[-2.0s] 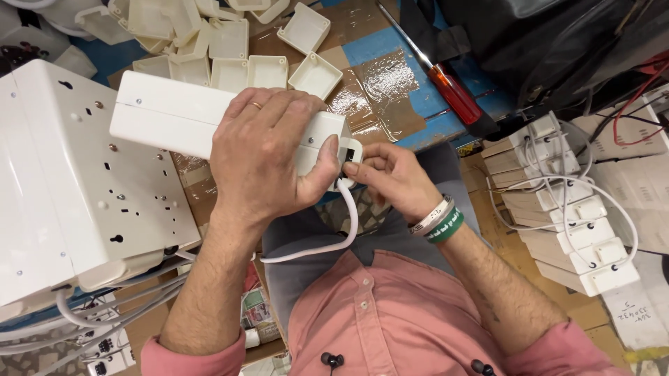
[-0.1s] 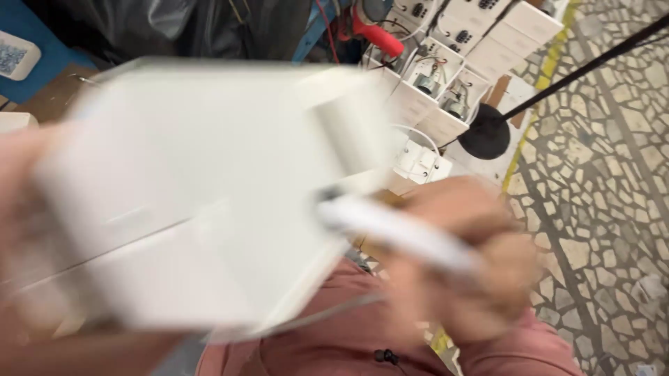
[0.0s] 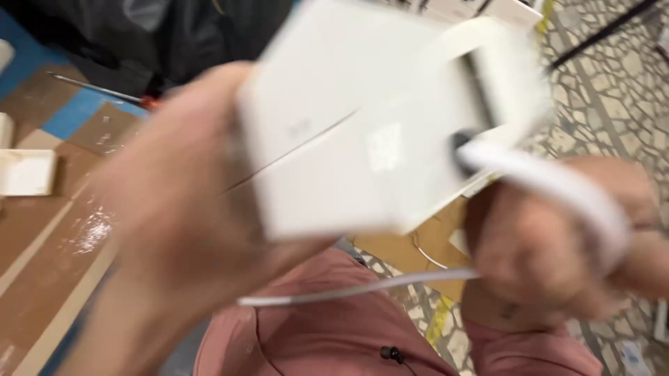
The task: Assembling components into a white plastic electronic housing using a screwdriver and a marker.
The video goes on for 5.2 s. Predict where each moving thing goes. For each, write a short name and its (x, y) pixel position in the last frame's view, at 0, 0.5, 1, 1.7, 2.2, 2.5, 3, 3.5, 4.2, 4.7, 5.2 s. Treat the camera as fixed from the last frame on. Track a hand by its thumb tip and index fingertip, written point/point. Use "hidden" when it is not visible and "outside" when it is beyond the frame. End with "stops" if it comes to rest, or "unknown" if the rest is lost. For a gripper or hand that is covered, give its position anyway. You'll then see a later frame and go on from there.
white electronic housing with cable: (382, 125) (424, 159) (410, 179) (407, 177) hidden hidden hidden hidden hidden (383, 218) (383, 218)
left hand: (348, 198)/(259, 51) (267, 184)/(246, 144) (201, 220)/(183, 200) (215, 221)/(203, 204) (291, 230)/(283, 198) outside outside outside outside outside outside
right hand: (506, 198)/(446, 240) (489, 137)/(471, 139) (504, 153)/(492, 155) (512, 161)/(507, 159) unknown

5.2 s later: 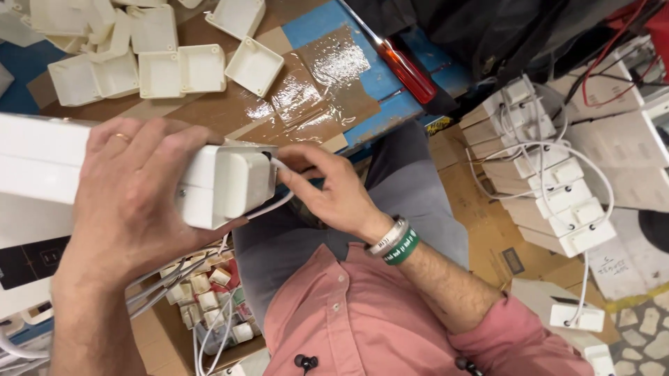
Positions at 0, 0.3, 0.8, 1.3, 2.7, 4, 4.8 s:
white electronic housing with cable: (131, 172) (129, 183) (118, 192) (120, 194) (134, 183) (141, 179) (149, 177)
left hand: (234, 220)/(201, 133) (230, 223)/(191, 162) (210, 249)/(200, 212) (215, 254)/(200, 211) (223, 255)/(203, 204) (231, 249)/(203, 195) (236, 242)/(211, 191)
right hand: (281, 179)/(278, 150) (272, 171)/(266, 166) (266, 188)/(265, 187) (262, 187)/(268, 188) (277, 180)/(277, 171) (265, 175)/(268, 173) (266, 173)/(273, 173)

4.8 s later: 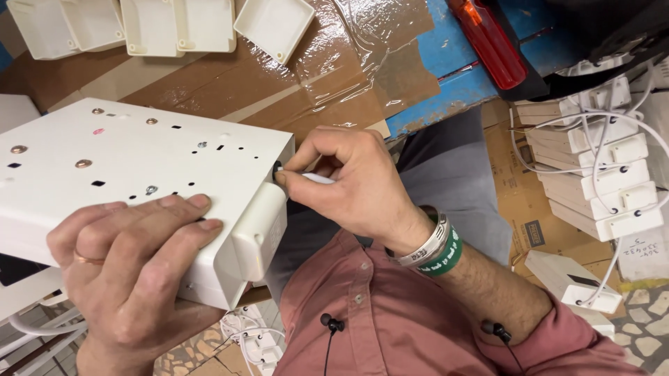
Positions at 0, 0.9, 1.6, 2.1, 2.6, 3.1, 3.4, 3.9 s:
left hand: (247, 282)/(209, 222) (257, 293)/(206, 221) (256, 299)/(208, 219) (250, 302)/(211, 217) (254, 294)/(209, 218) (257, 288)/(205, 216) (259, 295)/(207, 220) (254, 263)/(217, 220)
right hand: (284, 178)/(292, 178) (301, 182)/(296, 164) (288, 182)/(290, 166) (286, 178)/(291, 165) (291, 181)/(290, 172) (292, 180)/(286, 158) (287, 176)/(285, 161) (288, 179)/(290, 169)

